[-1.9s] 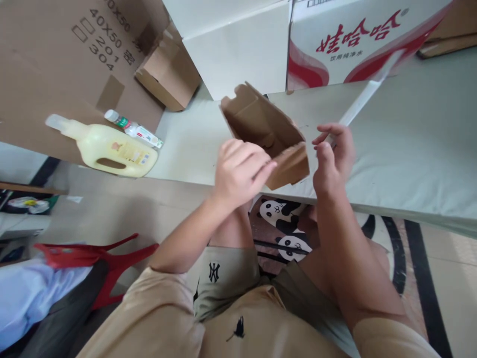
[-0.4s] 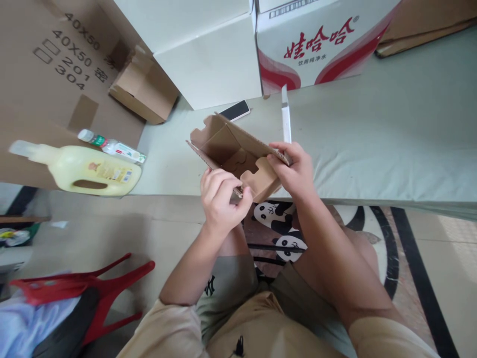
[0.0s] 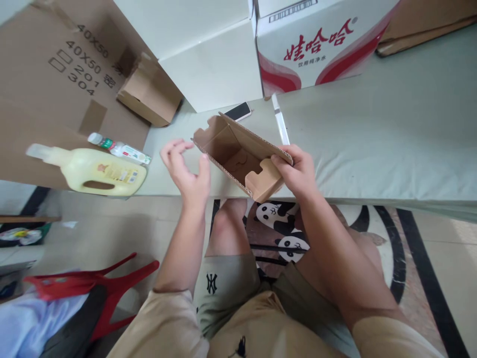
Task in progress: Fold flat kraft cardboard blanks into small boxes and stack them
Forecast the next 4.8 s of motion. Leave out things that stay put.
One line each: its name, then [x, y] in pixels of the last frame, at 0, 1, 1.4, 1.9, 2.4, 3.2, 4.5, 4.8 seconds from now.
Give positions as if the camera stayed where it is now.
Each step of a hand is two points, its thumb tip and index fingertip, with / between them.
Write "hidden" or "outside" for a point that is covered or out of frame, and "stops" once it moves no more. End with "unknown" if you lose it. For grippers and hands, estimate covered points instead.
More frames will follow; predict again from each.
small kraft cardboard box: [241, 156] [247, 170] [244, 175] [235, 148] [255, 141] [256, 157] [272, 157] [271, 159]
white utility knife: [281, 123] [296, 123] [317, 125] [317, 119] [318, 118] [304, 139] [291, 151] [288, 157]
left hand: [204, 155]/[194, 148] [216, 152]/[216, 145] [205, 161]/[211, 155] [198, 154]/[209, 154] [244, 174]/[249, 175] [244, 169]/[237, 141] [272, 176]/[278, 158] [262, 177]/[275, 160]
right hand: [273, 158]/[270, 157] [276, 156]/[268, 171] [290, 146]/[279, 150] [288, 152]/[273, 134] [284, 154]/[281, 126] [281, 145]/[276, 140] [285, 149]/[279, 147] [283, 152]/[278, 159]

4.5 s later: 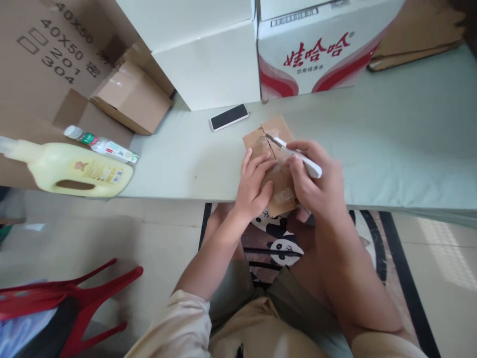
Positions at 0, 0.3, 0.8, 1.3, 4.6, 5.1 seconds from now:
small kraft cardboard box: [274, 162] [272, 163] [275, 163] [278, 164] stops
white utility knife: [295, 157] [292, 164] [300, 175] [302, 181] [325, 233] [409, 183]
left hand: [274, 181]/[279, 163] [263, 182]/[275, 165] [266, 183]/[275, 167] [267, 184]/[277, 167] [266, 183]/[277, 166] [258, 186]/[268, 168]
right hand: [289, 155]/[283, 152] [288, 158]/[282, 165] [306, 176]/[298, 184] [306, 189]/[301, 204] [308, 240]/[324, 266] [389, 186]/outside

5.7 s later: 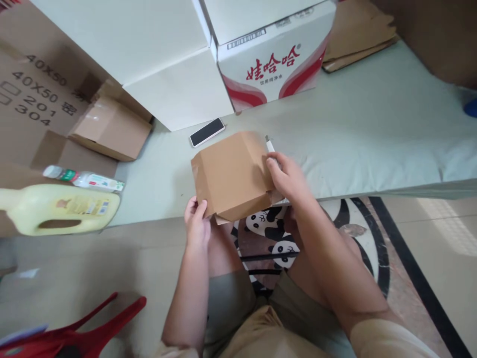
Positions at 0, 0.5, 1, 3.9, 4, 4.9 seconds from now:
small kraft cardboard box: [233, 178] [220, 173] [222, 173] [216, 199] [219, 194] [240, 133]
white utility knife: [271, 148] [282, 153] stops
left hand: [204, 199]/[201, 197] [190, 197]/[184, 196] [194, 202]/[185, 190] [160, 207]/[175, 196] [174, 202]/[178, 195] [166, 178]/[182, 174]
right hand: [268, 158]/[264, 158] [260, 167]/[263, 177] [248, 186]/[260, 167] [256, 171]/[257, 175] [260, 165]/[260, 168] [288, 154]/[301, 167]

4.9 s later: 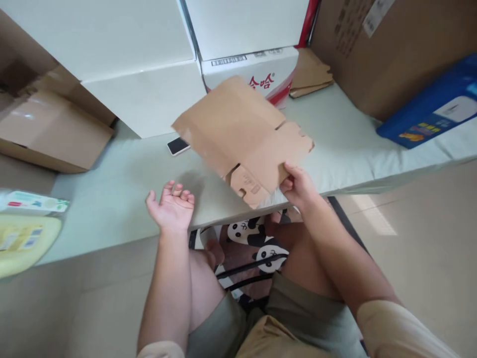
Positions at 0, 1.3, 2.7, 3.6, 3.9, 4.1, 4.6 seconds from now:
small kraft cardboard box: [243, 139] [312, 99] [305, 78] [247, 123] stops
left hand: [148, 189]/[169, 184] [154, 177]/[173, 181] [164, 167]/[183, 172] [149, 188]/[169, 196] [143, 190]/[161, 200] [139, 191]/[158, 200] [167, 192]/[172, 201]
right hand: [280, 159]/[289, 171] [307, 139]/[318, 125] [293, 113]/[304, 97] unknown

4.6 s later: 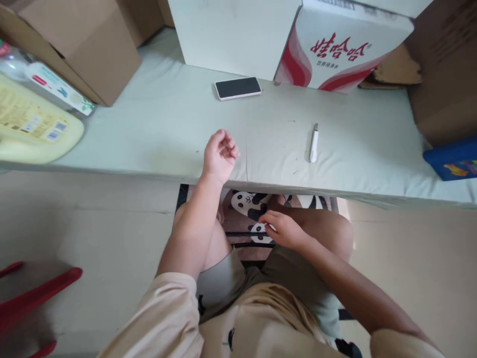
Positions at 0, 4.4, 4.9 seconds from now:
left hand: [228, 129]/[227, 142] [226, 266]/[225, 272] [234, 356]/[225, 349]
right hand: [267, 226]/[259, 225] [269, 301]/[262, 310] [279, 283]/[262, 292]

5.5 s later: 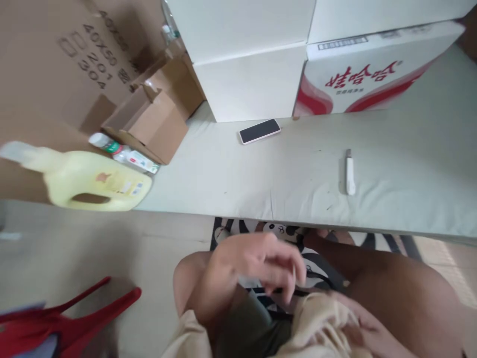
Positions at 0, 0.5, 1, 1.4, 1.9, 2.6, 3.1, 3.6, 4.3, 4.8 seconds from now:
small kraft cardboard box: [147, 126] [147, 126] [148, 125] [175, 125] [272, 177] [275, 181] [278, 179] [282, 178] [252, 143] [283, 162]
left hand: [292, 273]/[284, 284] [179, 176]/[181, 183] [170, 186]/[166, 192] [157, 191]/[156, 200] [197, 196]/[215, 168] [247, 167]/[240, 162] [245, 163]/[249, 155] [249, 156]/[254, 154] [226, 158]/[241, 172] [264, 180]/[262, 186]
right hand: [338, 323]/[318, 314] [266, 240]/[278, 249] [149, 148]/[135, 134] [180, 140]/[182, 134] [315, 180]/[296, 171] [327, 170]/[319, 164] [337, 162]/[313, 178] [329, 163]/[309, 177] [295, 188]/[290, 161] [310, 172]/[298, 169]

